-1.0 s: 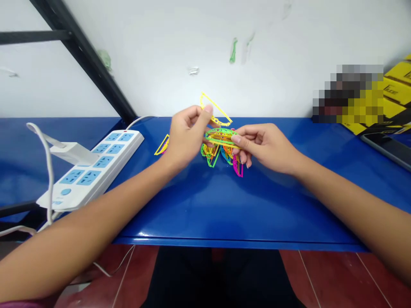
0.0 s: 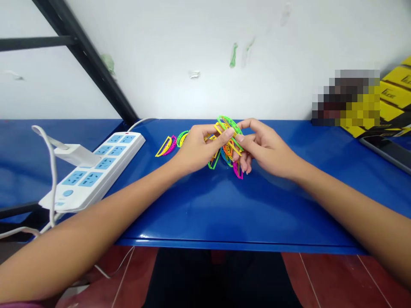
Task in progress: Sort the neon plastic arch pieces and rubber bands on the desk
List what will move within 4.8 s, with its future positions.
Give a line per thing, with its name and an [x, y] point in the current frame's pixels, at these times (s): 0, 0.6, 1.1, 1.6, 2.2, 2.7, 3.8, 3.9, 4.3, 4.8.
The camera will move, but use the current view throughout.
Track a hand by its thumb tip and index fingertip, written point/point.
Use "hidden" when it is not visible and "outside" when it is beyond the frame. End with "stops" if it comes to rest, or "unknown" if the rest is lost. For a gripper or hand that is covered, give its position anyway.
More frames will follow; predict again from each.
yellow plastic arch piece: [222, 133] [220, 140] [221, 125] [218, 118] [217, 118] [217, 119] hidden hidden hidden hidden
bunch of yellow arch pieces: [231, 140] [225, 142] [220, 142] [212, 135] [211, 135] [210, 135] [217, 137] [210, 129] [193, 111] [196, 122]
green plastic arch piece: [230, 125] [234, 136] [235, 139] [243, 138] [235, 152] [237, 154] [248, 149] [241, 132] [213, 112] [225, 123]
tan rubber band: hidden hidden [236, 135] hidden hidden hidden [249, 136] [255, 125] [280, 128] [269, 179]
left hand: [244, 130]/[230, 147] [246, 131]/[228, 146] [244, 128]/[228, 129] [228, 133]/[235, 135] [248, 138]/[235, 141] [246, 136]/[228, 144] [247, 148]/[226, 154] [242, 134]/[220, 145] [210, 112]/[202, 121] [226, 120]/[209, 133]
right hand: [228, 138]/[235, 135] [229, 133]/[240, 136] [232, 136]/[238, 130] [234, 136]/[236, 137] [226, 146]/[225, 152] [228, 141]/[226, 136] [242, 121]/[249, 130] [251, 113]/[257, 124] [261, 112]/[278, 128] [261, 185]/[265, 183]

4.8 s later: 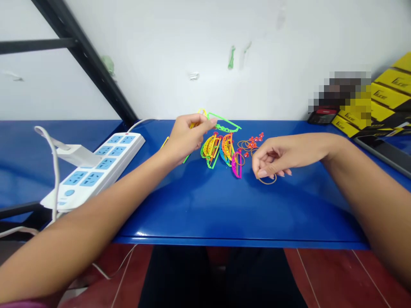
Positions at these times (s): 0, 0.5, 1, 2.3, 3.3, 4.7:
bunch of yellow arch pieces: [196, 122] [209, 128] [210, 129] [184, 112] [223, 137] [222, 137]
green plastic arch piece: [224, 123] [234, 135] [238, 141] [195, 137] hidden hidden
tan rubber band: [267, 177] [253, 145] [256, 152] hidden hidden hidden
left hand: [225, 120]/[208, 133] [234, 135]/[219, 147] [233, 137]/[225, 144] [194, 121]/[182, 130] [239, 145]/[243, 124] [234, 140]/[230, 144]
right hand: [259, 183]/[263, 182] [242, 144]/[246, 143] [243, 152]/[251, 154] [252, 135]/[250, 137] [225, 143]/[234, 149] [231, 130]/[241, 141]

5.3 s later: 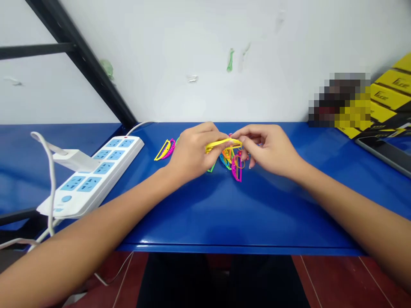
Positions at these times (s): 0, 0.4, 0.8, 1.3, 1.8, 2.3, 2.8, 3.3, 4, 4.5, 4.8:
bunch of yellow arch pieces: [223, 144] [220, 140] [222, 141] [227, 153] [227, 154] [228, 152] [226, 146] [223, 139] [221, 133] [215, 128] [217, 134]
tan rubber band: hidden hidden hidden hidden hidden hidden [244, 153] [240, 133] [243, 134] [251, 138] [245, 148]
left hand: [233, 143]/[231, 143] [228, 139]/[230, 139] [227, 141]/[230, 139] [223, 146]/[232, 145] [225, 149]/[232, 149] [226, 147]/[232, 147] [225, 143]/[228, 140] [229, 139]/[226, 141] [224, 131]/[216, 137] [222, 131]/[214, 135] [225, 137]/[217, 142]
right hand: [235, 140]/[232, 143] [232, 141]/[232, 143] [232, 145]/[235, 149] [235, 158]/[236, 162] [237, 162]/[239, 166] [233, 155]/[244, 158] [243, 159]/[252, 161] [237, 132]/[247, 141] [244, 129]/[257, 131] [246, 135]/[250, 140] [245, 145]/[248, 148]

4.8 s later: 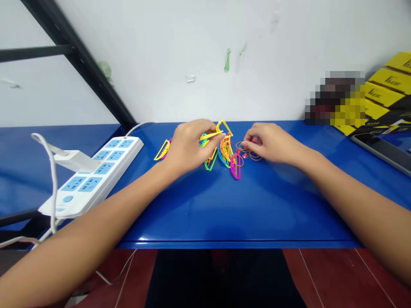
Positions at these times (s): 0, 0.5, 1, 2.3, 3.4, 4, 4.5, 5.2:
bunch of yellow arch pieces: [215, 133] [198, 120] [184, 129] [226, 140] [183, 126] [177, 131] [172, 137] [172, 137]
magenta plastic arch piece: [236, 167] [236, 167] [236, 167] [236, 167] [236, 167] [236, 167] [236, 167] [227, 168]
tan rubber band: [238, 161] [238, 161] [238, 161] hidden [238, 158] [239, 158] [242, 146] hidden
left hand: [223, 135]/[215, 140] [202, 124]/[194, 135] [189, 131]/[179, 136] [234, 135]/[224, 149] [181, 124]/[177, 124] [208, 135]/[204, 138] [217, 141]/[211, 144] [225, 154]/[223, 156]
right hand: [243, 143]/[246, 146] [244, 140]/[239, 142] [244, 143]/[242, 147] [229, 136]/[234, 145] [229, 159]/[239, 157] [235, 153]/[239, 158] [247, 147]/[241, 146] [234, 157]/[233, 160]

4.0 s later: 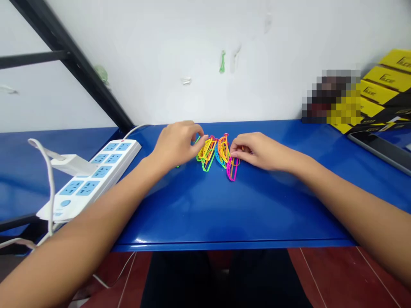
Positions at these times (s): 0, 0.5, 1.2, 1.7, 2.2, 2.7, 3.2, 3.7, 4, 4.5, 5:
bunch of yellow arch pieces: [173, 133] [167, 139] stops
bundle of orange, yellow and blue arch pieces: [222, 151] [222, 151] [223, 148] [222, 148] [221, 138] [217, 141] [223, 134] [222, 132] [222, 138] stops
magenta plastic arch piece: [232, 169] [232, 169] [223, 170] [222, 171] [218, 158] [218, 151] [222, 147] [223, 151] [224, 151] [221, 151] [219, 152]
tan rubber band: [235, 159] [239, 147] hidden hidden hidden hidden hidden hidden hidden hidden hidden
left hand: [204, 137]/[201, 139] [214, 142]/[207, 145] [221, 155]/[220, 158] [227, 155]/[224, 146] [219, 145]/[224, 132] [223, 139]/[227, 137] [223, 138]/[226, 137] [222, 145]/[224, 125] [223, 148]/[228, 135] [231, 149]/[229, 150] [232, 150]/[226, 155]
right hand: [232, 154]/[236, 159] [244, 147]/[237, 147] [231, 158]/[230, 161] [227, 158]/[228, 161] [229, 149]/[228, 152] [227, 138]/[226, 142] [228, 135]/[232, 137] [227, 136]/[229, 138] [228, 135]/[228, 137] [230, 140]/[229, 141] [231, 144]/[230, 146]

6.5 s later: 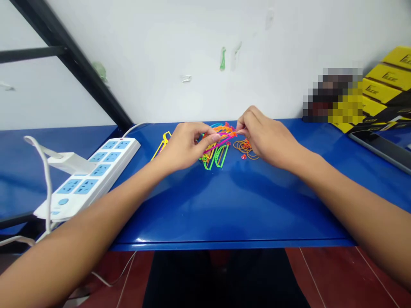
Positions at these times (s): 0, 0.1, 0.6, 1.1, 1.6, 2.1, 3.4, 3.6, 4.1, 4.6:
bundle of orange, yellow and blue arch pieces: [223, 131] [222, 129] [222, 129] [192, 102] [210, 116] [231, 129] [248, 114] [240, 122] [230, 142] [226, 136]
magenta plastic arch piece: [220, 139] [221, 139] [219, 137] [194, 108] [211, 124] [227, 148] [218, 141] [216, 141] [210, 159] [207, 155]
tan rubber band: [236, 133] [235, 133] [238, 128] [220, 135] [235, 136] hidden hidden hidden hidden hidden
left hand: [223, 139]/[217, 146] [223, 136]/[217, 145] [222, 134]/[215, 143] [197, 101]/[197, 116] [217, 113]/[211, 126] [239, 143]/[227, 151] [229, 136]/[223, 137] [225, 137]/[221, 130] [235, 143]/[224, 150] [235, 140]/[220, 146]
right hand: [242, 130]/[239, 133] [242, 132]/[240, 134] [242, 128]/[242, 128] [234, 142]/[236, 145] [242, 136]/[240, 136] [223, 142]/[227, 141] [242, 110]/[245, 120] [234, 120]/[239, 127] [220, 142]/[226, 145] [221, 141]/[225, 145]

